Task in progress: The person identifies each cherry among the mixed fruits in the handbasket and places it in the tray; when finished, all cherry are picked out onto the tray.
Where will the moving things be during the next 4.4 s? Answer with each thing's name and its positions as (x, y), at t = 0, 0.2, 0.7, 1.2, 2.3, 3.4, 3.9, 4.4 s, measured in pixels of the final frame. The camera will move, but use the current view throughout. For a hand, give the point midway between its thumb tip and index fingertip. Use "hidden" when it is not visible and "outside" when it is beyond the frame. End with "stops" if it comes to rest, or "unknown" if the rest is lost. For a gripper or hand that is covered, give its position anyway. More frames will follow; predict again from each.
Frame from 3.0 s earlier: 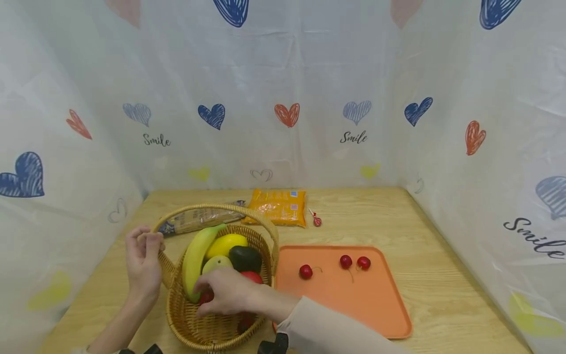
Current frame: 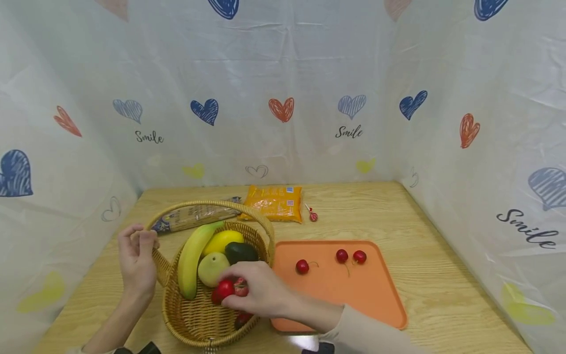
red cherry: (225, 288) (255, 278) (308, 268) (351, 272) (371, 285) stops
right hand: (216, 296) (246, 284) (300, 273) (342, 276) (365, 291) (362, 296) (359, 287) (335, 285)

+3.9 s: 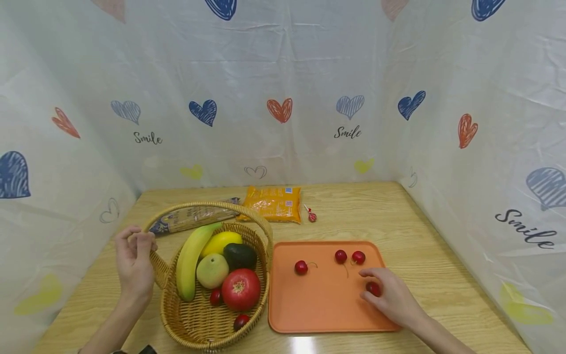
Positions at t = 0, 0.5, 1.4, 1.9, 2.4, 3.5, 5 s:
right hand: (358, 288) (334, 286) (272, 288) (223, 293) (192, 295) (188, 304) unknown

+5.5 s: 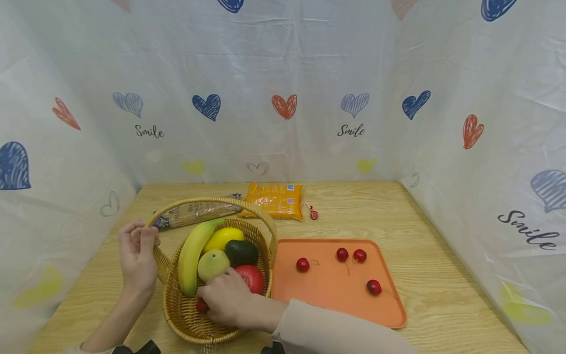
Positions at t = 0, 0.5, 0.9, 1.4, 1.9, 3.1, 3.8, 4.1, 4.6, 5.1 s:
red cherry: hidden (193, 308) (220, 301) (254, 287) (279, 282) (352, 281) (349, 288) stops

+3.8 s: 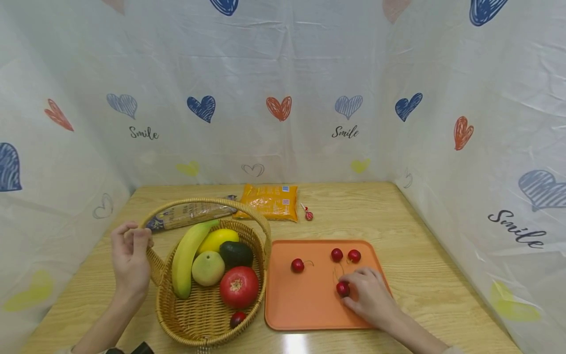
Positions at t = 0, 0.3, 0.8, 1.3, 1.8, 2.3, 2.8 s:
right hand: (340, 296) (340, 297) (340, 298) (334, 293) (319, 285) (301, 279) (260, 287)

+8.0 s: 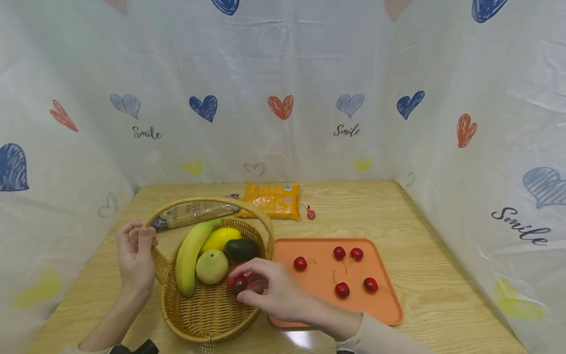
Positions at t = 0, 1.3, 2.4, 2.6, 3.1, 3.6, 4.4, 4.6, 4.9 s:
dark red cherry: (238, 286) (305, 265) (304, 284) (302, 287) (302, 289) (302, 291) (308, 295) stops
right hand: (229, 291) (298, 269) (296, 289) (295, 293) (294, 298) (293, 300) (294, 294) (296, 290) (301, 272)

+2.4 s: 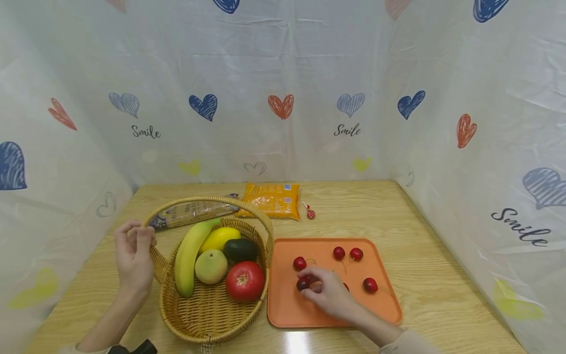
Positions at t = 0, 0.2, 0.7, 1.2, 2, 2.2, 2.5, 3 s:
dark red cherry: (303, 284) (302, 287) (302, 290) (302, 292) (307, 296) stops
right hand: (295, 289) (295, 293) (294, 298) (292, 300) (293, 295) (295, 290) (300, 272) unknown

